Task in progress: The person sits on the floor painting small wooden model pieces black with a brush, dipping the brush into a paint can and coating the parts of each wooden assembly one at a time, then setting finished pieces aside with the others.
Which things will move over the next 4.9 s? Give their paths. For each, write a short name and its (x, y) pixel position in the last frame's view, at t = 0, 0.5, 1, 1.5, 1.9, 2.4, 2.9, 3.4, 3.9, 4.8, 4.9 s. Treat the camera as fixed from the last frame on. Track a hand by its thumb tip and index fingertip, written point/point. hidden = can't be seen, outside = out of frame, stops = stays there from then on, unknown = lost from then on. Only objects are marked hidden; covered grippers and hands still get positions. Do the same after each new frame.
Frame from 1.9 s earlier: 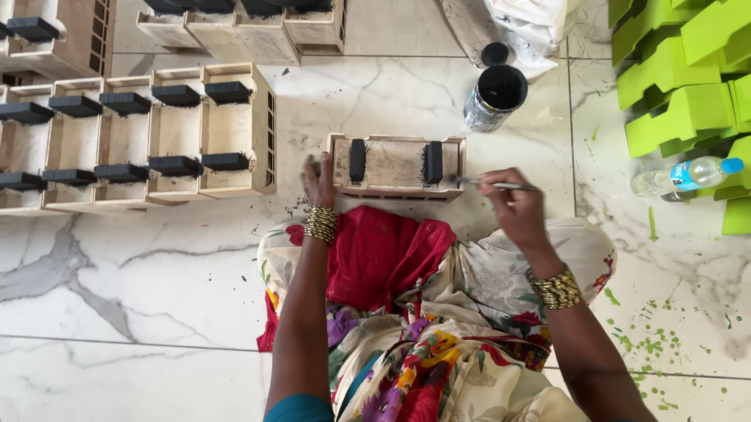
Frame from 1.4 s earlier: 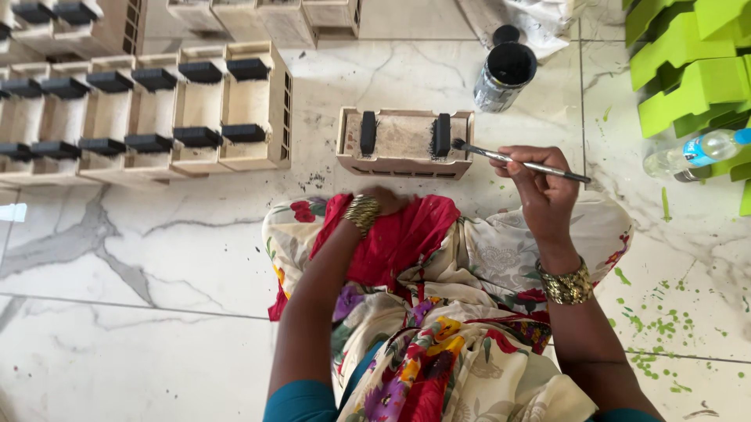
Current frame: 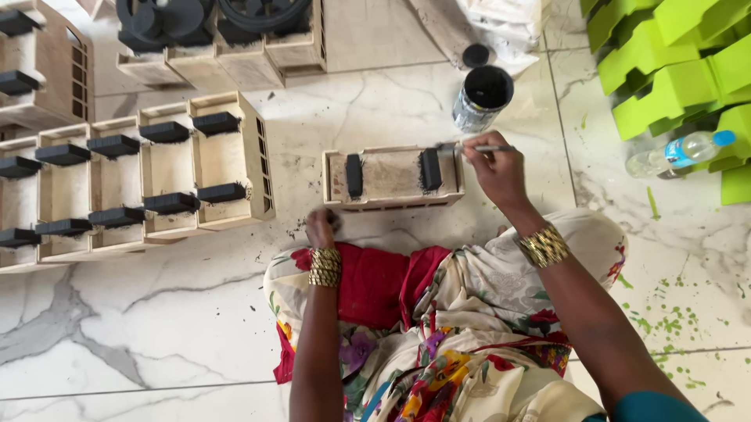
paintbrush: (476, 148) (479, 165) (467, 177) (385, 196) (376, 196) (399, 175) (396, 166) (400, 185) (452, 161) (458, 215) (427, 205)
left hand: (321, 201)/(326, 204) (320, 185)/(338, 181) (322, 190)/(339, 185) (324, 191)/(345, 188) (324, 189)/(344, 186) (316, 196)/(333, 188) (308, 199)/(327, 192) (309, 202)/(325, 193) (317, 196)/(333, 190) (321, 191)/(340, 185) (321, 191)/(341, 186)
right hand: (468, 148)/(470, 145) (473, 167)/(474, 167) (454, 180)/(453, 177) (379, 199)/(378, 198) (372, 198)/(371, 199) (396, 173)/(397, 174) (394, 162)/(395, 165) (397, 182)/(397, 185) (446, 167)/(447, 158) (453, 220)/(448, 210) (437, 229)/(426, 210)

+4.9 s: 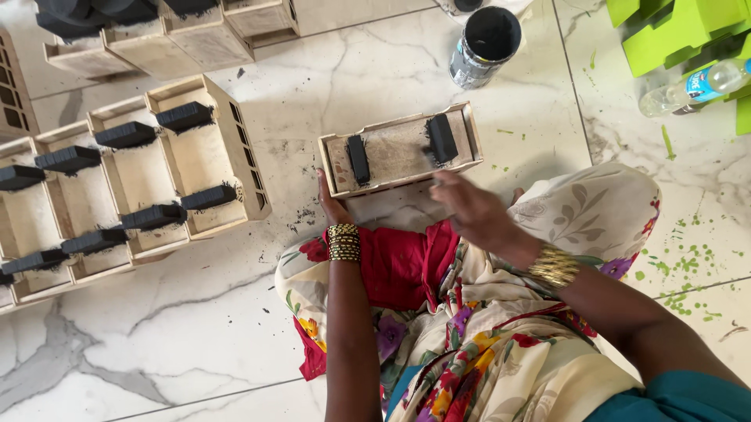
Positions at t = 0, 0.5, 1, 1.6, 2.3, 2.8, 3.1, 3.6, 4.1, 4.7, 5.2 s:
paintbrush: (441, 176) (447, 184) (467, 132) (491, 116) (483, 145) (521, 141) (512, 145) (483, 133) (425, 105) (449, 161) (444, 139)
wooden model box with two black blocks: (400, 149) (398, 150) (396, 151) (388, 151) (376, 155) (363, 138) (341, 131) (334, 125) stops
right hand: (454, 200)/(441, 181) (439, 183)/(444, 180) (459, 129)/(465, 132) (487, 114)/(486, 115) (481, 142)/(480, 144) (527, 141)/(526, 138) (516, 143)/(516, 141) (486, 132)/(483, 130) (407, 104)/(407, 105) (437, 163)/(436, 159) (437, 142)/(438, 139)

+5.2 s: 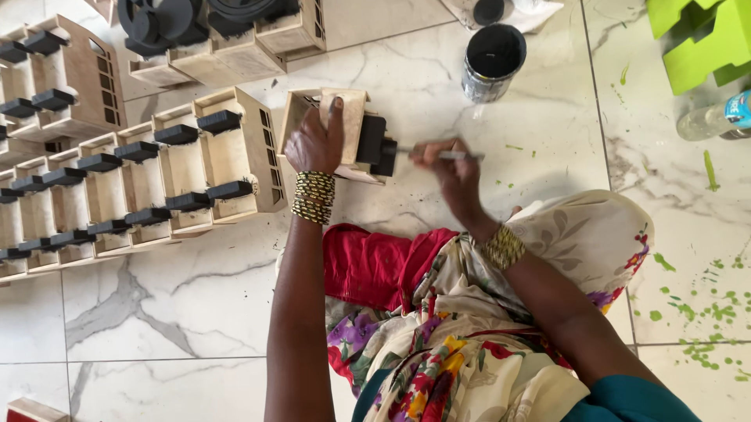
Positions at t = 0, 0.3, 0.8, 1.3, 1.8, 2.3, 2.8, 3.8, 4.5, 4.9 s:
paintbrush: (437, 154) (458, 167) (558, 164) (422, 169) (435, 171) (426, 187) (423, 183) (494, 171) (517, 128) (515, 133)
wooden model box with two black blocks: (340, 134) (341, 135) (412, 151) (410, 165) (413, 165) (416, 163) (419, 164) (414, 163) stops
left hand: (338, 100)/(326, 131) (336, 98)/(324, 128) (325, 137)/(347, 138) (332, 174)/(353, 164) (344, 166)/(354, 169) (344, 162)/(355, 165) (343, 162)/(355, 167) (343, 152)/(355, 155) (303, 183)/(310, 177) (426, 396)/(495, 354)
right hand: (429, 156)/(432, 153) (460, 170)/(461, 166) (562, 167)/(566, 163) (420, 172)/(419, 167) (433, 177)/(433, 174) (421, 186)/(422, 187) (416, 180)/(418, 180) (488, 170)/(487, 168) (524, 127)/(525, 124) (519, 136)/(520, 132)

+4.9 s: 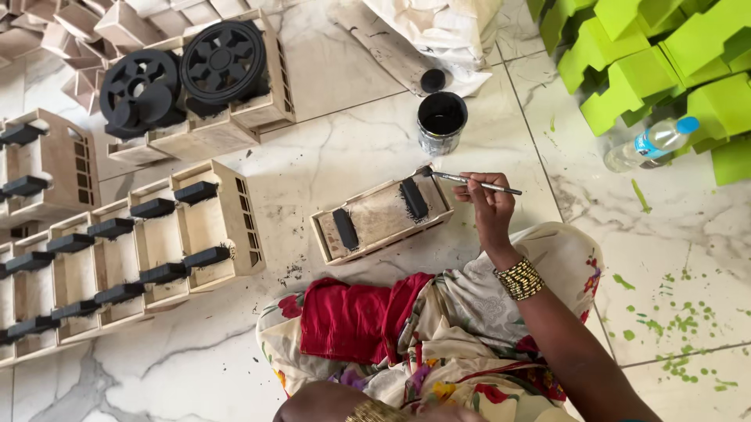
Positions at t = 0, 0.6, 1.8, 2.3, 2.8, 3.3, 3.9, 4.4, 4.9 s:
paintbrush: (469, 181) (474, 182) (425, 216) (416, 233) (405, 237) (410, 244) (419, 231) (426, 237) (446, 228)
wooden model box with two black blocks: (381, 217) (381, 217) (359, 202) (355, 200) (364, 204) (362, 204) (360, 207) (356, 206) (352, 207)
left hand: outside/(474, 386) (319, 219)/(284, 217) (335, 193)/(329, 179) (340, 188)/(332, 173) (380, 191)/(334, 180) (369, 185)/(328, 179) (353, 186)/(322, 190) (341, 193)/(324, 187) (336, 189)/(314, 188)
right hand: (473, 183)/(474, 179) (476, 182)/(479, 179) (426, 219)/(428, 214) (411, 231)/(414, 229) (393, 235)/(404, 229) (401, 245)/(406, 239) (422, 233)/(423, 230) (422, 241)/(426, 238) (443, 232)/(445, 230)

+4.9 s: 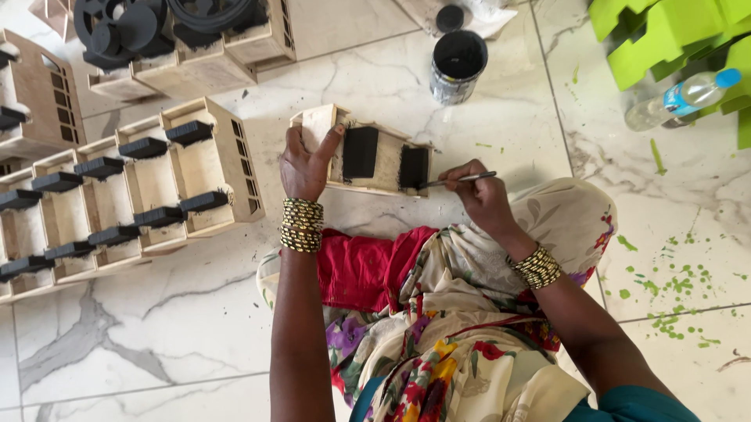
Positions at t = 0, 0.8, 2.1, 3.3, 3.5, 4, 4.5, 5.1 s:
paintbrush: (455, 179) (492, 142) (519, 97) (506, 108) (515, 108) (509, 111) (505, 109) (500, 108)
wooden model box with two black blocks: (358, 152) (358, 164) (343, 91) (259, 169) stops
wooden model box with two black blocks: (261, 35) (261, 35) (261, 35) (261, 35) (261, 35) (253, 12) (279, 16) (309, 52)
black spoked wheel: (214, 7) (214, 7) (214, 7) (214, 7) (214, 7) (214, 7) outside (267, 35)
left hand: (342, 132)/(317, 130) (303, 180)/(311, 174) (311, 133)/(331, 138) (346, 176)/(351, 174) (325, 104)/(330, 107) (262, 23)/(259, 67) (282, 59)/(279, 73) (299, 100)/(297, 104)
right hand: (451, 183)/(454, 181) (493, 140)/(497, 138) (520, 94)/(524, 90) (511, 106)/(515, 103) (519, 106)/(521, 100) (514, 109)/(515, 104) (509, 107)/(512, 102) (505, 106)/(506, 102)

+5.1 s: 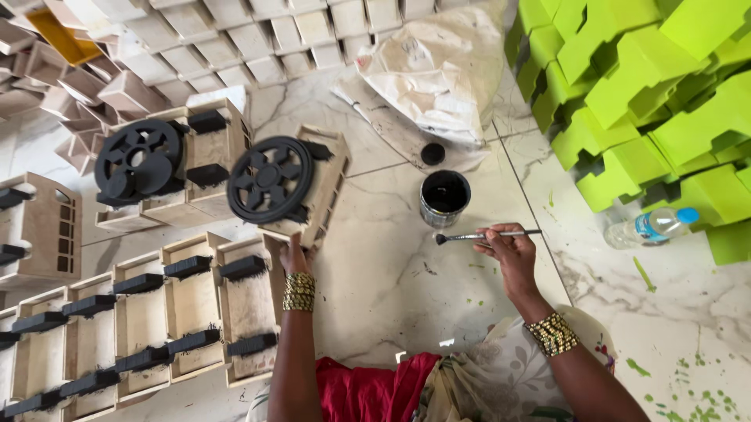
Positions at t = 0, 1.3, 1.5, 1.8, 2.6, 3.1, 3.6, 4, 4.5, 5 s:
paintbrush: (487, 234) (497, 236) (504, 237) (505, 239) (506, 236) (510, 226) (510, 225) (513, 224) (511, 227) (515, 230)
wooden model box with two black blocks: (251, 308) (251, 308) (251, 308) (251, 308) (251, 308) (251, 308) (251, 308) (251, 308) (257, 300) (275, 249)
wooden model box with two black blocks: (307, 188) (376, 277) (382, 288) stops
black spoked wheel: (270, 178) (296, 183) (296, 183) (296, 183) (304, 184) (259, 163) (139, 299) (141, 315) stops
left hand: (297, 226)/(294, 227) (357, 338)/(358, 334) (322, 330)/(278, 320) (333, 232)/(311, 213) (328, 201)/(321, 193) (269, 180)/(254, 171) (176, 306)/(149, 295) (201, 322)/(170, 318) (262, 344)/(246, 355) (301, 290)/(290, 290)
right hand: (492, 233)/(492, 229) (500, 234)/(503, 230) (509, 235)/(511, 230) (509, 239)/(510, 233) (512, 236)/(512, 231) (513, 222)/(514, 220) (511, 221)/(514, 216) (514, 221)/(517, 217) (514, 224)/(517, 220) (518, 227)/(521, 222)

